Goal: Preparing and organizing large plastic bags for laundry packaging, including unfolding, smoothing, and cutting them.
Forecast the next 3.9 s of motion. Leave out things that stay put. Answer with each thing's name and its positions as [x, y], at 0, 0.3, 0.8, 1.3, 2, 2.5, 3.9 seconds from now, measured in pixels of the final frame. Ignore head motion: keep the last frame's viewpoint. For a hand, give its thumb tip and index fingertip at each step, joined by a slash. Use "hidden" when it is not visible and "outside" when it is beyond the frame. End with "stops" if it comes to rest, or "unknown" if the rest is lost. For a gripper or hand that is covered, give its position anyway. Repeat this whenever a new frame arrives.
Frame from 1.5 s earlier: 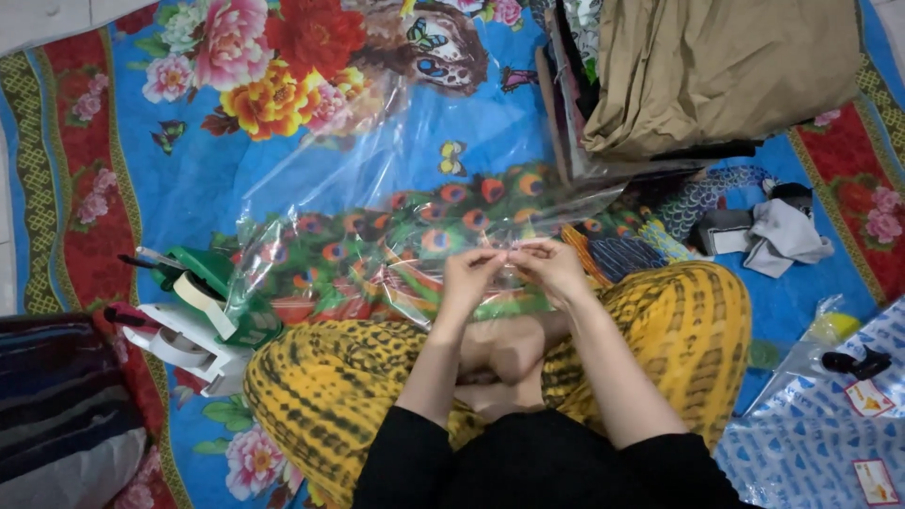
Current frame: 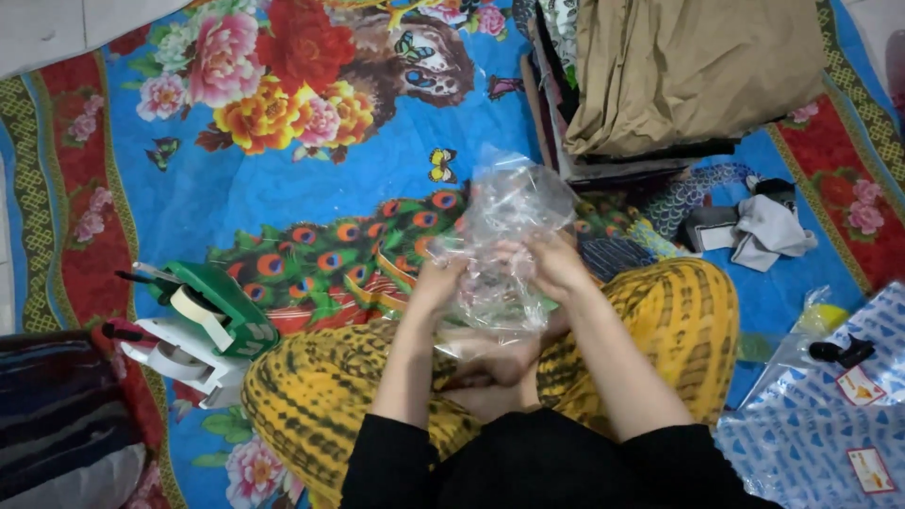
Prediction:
large clear plastic bag: [498, 254] [485, 251] [497, 261] [509, 210] [466, 236] [466, 102] [678, 251]
left hand: [469, 259]/[464, 251] [391, 220]/[398, 234] [438, 274]/[432, 266] [469, 255]/[435, 216] [398, 213]/[404, 180] [320, 103]/[311, 76] [743, 241]/[762, 235]
right hand: [517, 236]/[521, 231] [584, 207]/[582, 211] [553, 234]/[558, 229] [504, 228]/[538, 192] [528, 205]/[514, 187] [596, 93]/[588, 67] [816, 345]/[896, 360]

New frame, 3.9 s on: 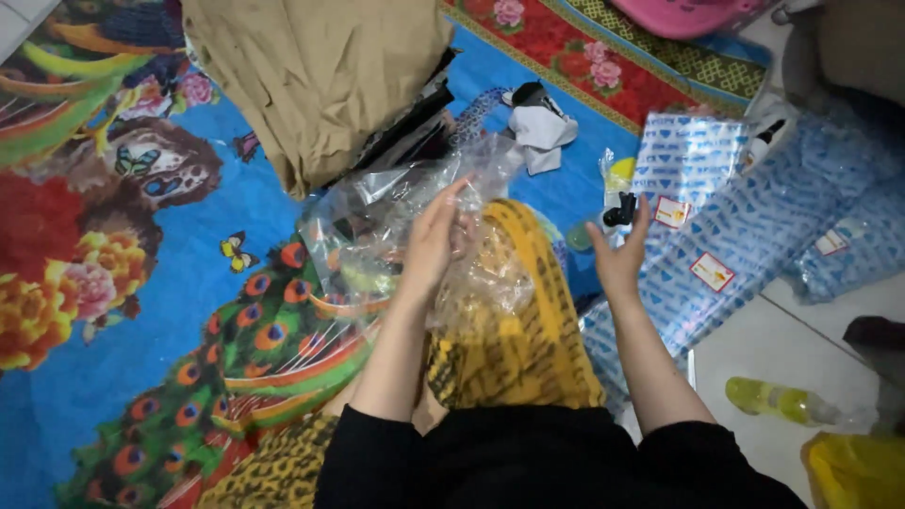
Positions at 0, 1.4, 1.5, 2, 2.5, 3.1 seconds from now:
large clear plastic bag: [410, 238] [219, 376] [239, 367] [245, 384] [336, 307] [354, 271]
spray bottle with black nozzle: [602, 225] [377, 335] [389, 341] [418, 334] [457, 331] [586, 213]
left hand: [448, 199]/[466, 180] [42, 411]/[93, 348] [75, 391]/[117, 331] [143, 398]/[166, 332] [356, 308]/[390, 288] [371, 272]/[381, 260]
right hand: [594, 221]/[647, 199] [302, 335]/[319, 309] [314, 337]/[335, 309] [353, 324]/[372, 302] [408, 332]/[416, 307] [574, 195]/[587, 186]

